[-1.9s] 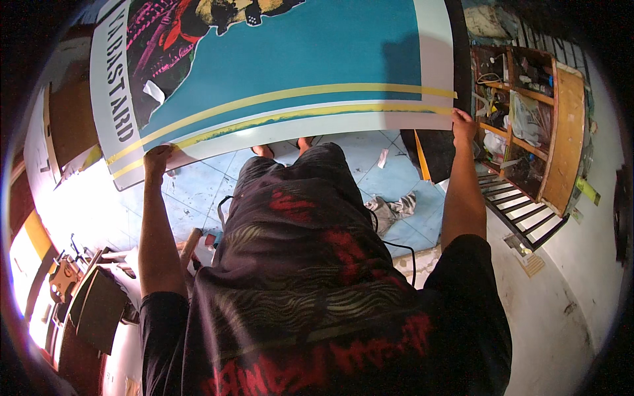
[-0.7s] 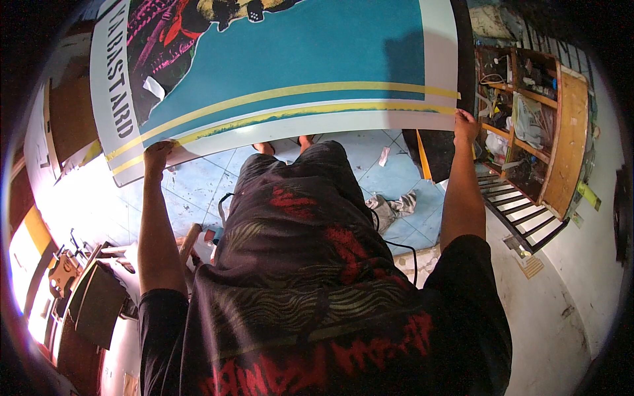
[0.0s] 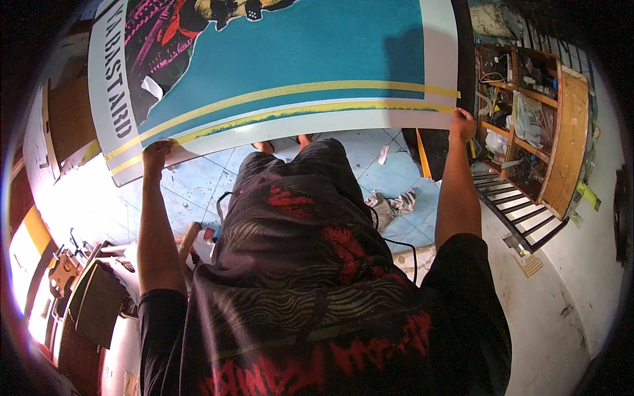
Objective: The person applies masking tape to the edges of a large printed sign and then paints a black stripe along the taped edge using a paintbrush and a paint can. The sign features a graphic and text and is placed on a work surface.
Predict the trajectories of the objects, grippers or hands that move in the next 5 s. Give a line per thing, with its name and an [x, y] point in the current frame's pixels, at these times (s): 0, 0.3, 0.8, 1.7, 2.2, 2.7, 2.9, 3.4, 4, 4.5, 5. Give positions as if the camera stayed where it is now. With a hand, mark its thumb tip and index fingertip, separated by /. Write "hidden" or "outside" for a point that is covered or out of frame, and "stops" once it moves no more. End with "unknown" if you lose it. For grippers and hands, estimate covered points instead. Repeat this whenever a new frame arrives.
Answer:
paint-stained yellow masking tape strip: [314, 108] [313, 108] [314, 108] [310, 106] [307, 105] [292, 107] [304, 106] [310, 102] stops
left hand: [168, 143]/[170, 145] [167, 144]/[169, 145] [168, 143]/[170, 144] [170, 142]/[171, 142] [172, 140]/[172, 141] [175, 138]/[175, 139] [177, 139]/[176, 138] [180, 138]/[180, 137] [184, 135]/[181, 136] [183, 134]/[181, 135] [175, 138]/[169, 139]
right hand: [455, 108]/[459, 110] [456, 108]/[466, 114] [438, 113]/[456, 104] [352, 118]/[382, 94] [380, 116]/[408, 98] [272, 139]/[291, 103] [252, 145]/[266, 107] [238, 149]/[250, 111] [204, 159]/[205, 123] [193, 165]/[187, 133] [191, 166]/[179, 137]

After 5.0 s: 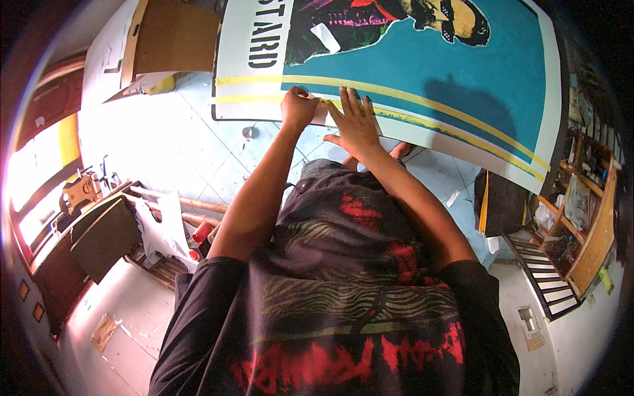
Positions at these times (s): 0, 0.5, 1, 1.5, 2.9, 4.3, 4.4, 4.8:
left hand: [314, 100]/[304, 98] [322, 130]/[318, 106] [341, 128]/[333, 99] [345, 129]/[337, 102] [352, 213]/[345, 203] [332, 265]/[335, 264] [334, 261]/[338, 259] [344, 260]/[346, 257]
right hand: [326, 136]/[329, 101] [340, 128]/[345, 93] [428, 177]/[446, 155] [438, 154]/[459, 132] [530, 169]/[544, 172] [382, 110]/[388, 106] [359, 102]/[365, 99] [271, 148]/[278, 143]

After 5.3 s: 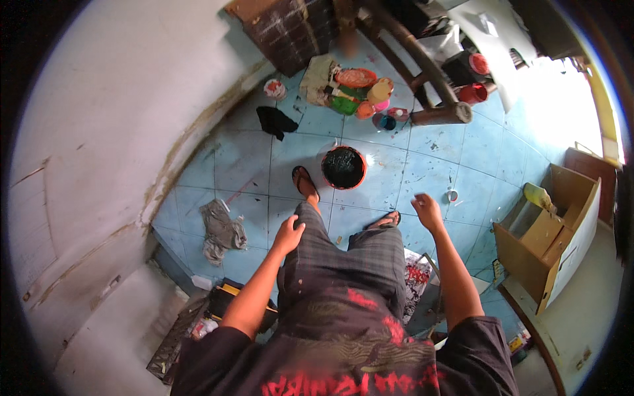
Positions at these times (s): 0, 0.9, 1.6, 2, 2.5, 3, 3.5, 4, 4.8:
paintbrush with yellow and red handle: [344, 95] [346, 94] [352, 174] [349, 171] [349, 177] [348, 185] [350, 188] [342, 184] [349, 188]
round orange paint bucket lid: [355, 77] [355, 77] [355, 77] [355, 77] [355, 77] [355, 77] [355, 77] [352, 77] [344, 70]
left hand: [303, 224]/[296, 217] [306, 193]/[298, 188] [301, 230]/[291, 216] [302, 224]/[290, 211] [301, 225]/[290, 214] [291, 199]/[285, 194] [348, 88]/[348, 88] [336, 72]/[336, 76] [326, 63]/[328, 65]
right hand: [413, 202]/[417, 197] [354, 97]/[356, 93] [358, 183]/[361, 182] [350, 172]/[350, 174] [350, 185]/[354, 184] [350, 195]/[352, 196] [353, 199]/[354, 199] [345, 194]/[346, 194] [351, 199]/[353, 197]

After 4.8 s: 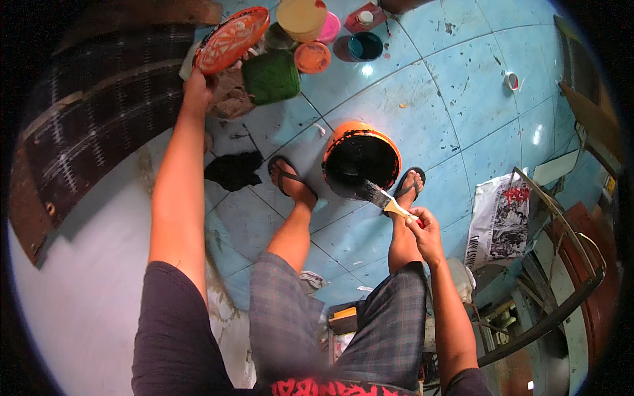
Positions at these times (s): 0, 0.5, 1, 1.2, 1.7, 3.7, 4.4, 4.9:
paintbrush with yellow and red handle: [394, 207] [455, 335] outside outside outside [570, 346] [579, 339] [590, 319]
round orange paint bucket lid: [232, 41] [230, 222] [500, 395] [502, 393] [519, 378] [570, 321] [576, 315] [578, 307]
left hand: [199, 63]/[206, 59] [170, 254]/[169, 224] outside outside [515, 389]/[522, 380] [566, 329]/[570, 320] [569, 324]/[573, 313] [570, 316]/[575, 303]
right hand: [407, 219]/[409, 212] [459, 357]/[467, 344] outside outside outside [564, 353]/[565, 349] [573, 346]/[574, 342] [587, 326]/[587, 321]

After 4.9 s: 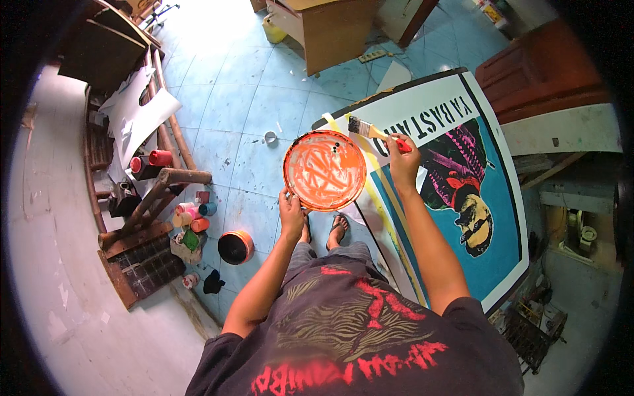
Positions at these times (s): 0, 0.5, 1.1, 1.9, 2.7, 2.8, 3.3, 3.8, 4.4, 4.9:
paintbrush with yellow and red handle: [376, 134] [363, 127] [364, 138] [358, 135] [360, 143] [361, 144] [371, 165] [377, 177] [387, 195] [395, 214]
round orange paint bucket lid: [324, 170] [309, 185] [308, 184] [307, 184] [307, 186] [309, 187] [312, 187] [315, 190] [317, 191] [321, 195]
left hand: [295, 195]/[293, 186] [280, 211]/[276, 203] [279, 210]/[277, 202] [277, 211]/[275, 204] [279, 214]/[277, 206] [280, 214]/[277, 206] [283, 216]/[279, 207] [286, 218]/[282, 209] [287, 220]/[285, 211] [291, 225]/[288, 216]
right hand: [390, 138]/[391, 137] [371, 129]/[375, 127] [373, 137]/[377, 136] [367, 142]/[365, 133] [370, 152]/[368, 147] [373, 155]/[370, 150] [381, 173]/[377, 168] [389, 187]/[386, 182] [398, 205]/[395, 200] [406, 223]/[403, 217]

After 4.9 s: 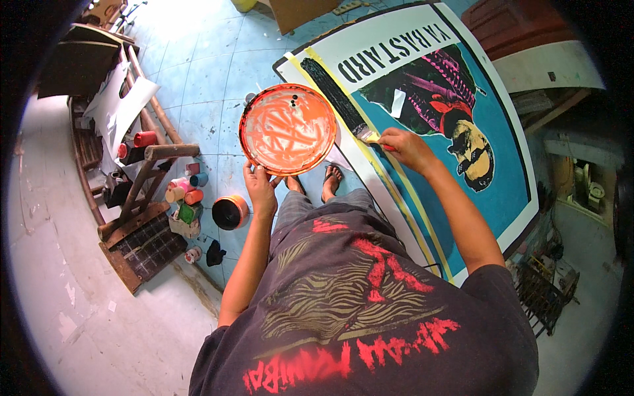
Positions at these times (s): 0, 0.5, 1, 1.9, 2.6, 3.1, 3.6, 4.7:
paintbrush with yellow and red handle: [372, 139] [386, 154] [398, 176] [402, 154] [417, 164] [410, 183] [414, 177] [334, 207]
round orange paint bucket lid: [287, 130] [285, 144] [291, 177] [291, 183] [290, 191] [293, 188] [296, 186] [312, 178]
left hand: [259, 164]/[256, 156] [258, 180]/[255, 171] [265, 214]/[262, 204] [267, 222]/[263, 211] [270, 230]/[264, 220] [268, 226]/[263, 215] [270, 224]/[265, 214] [285, 217]/[281, 207]
right hand: [386, 148]/[382, 142] [398, 166]/[394, 159] [409, 186]/[407, 180] [415, 158]/[417, 154] [430, 164]/[431, 166] [423, 186]/[423, 187] [428, 183]/[429, 183] [354, 234]/[352, 230]

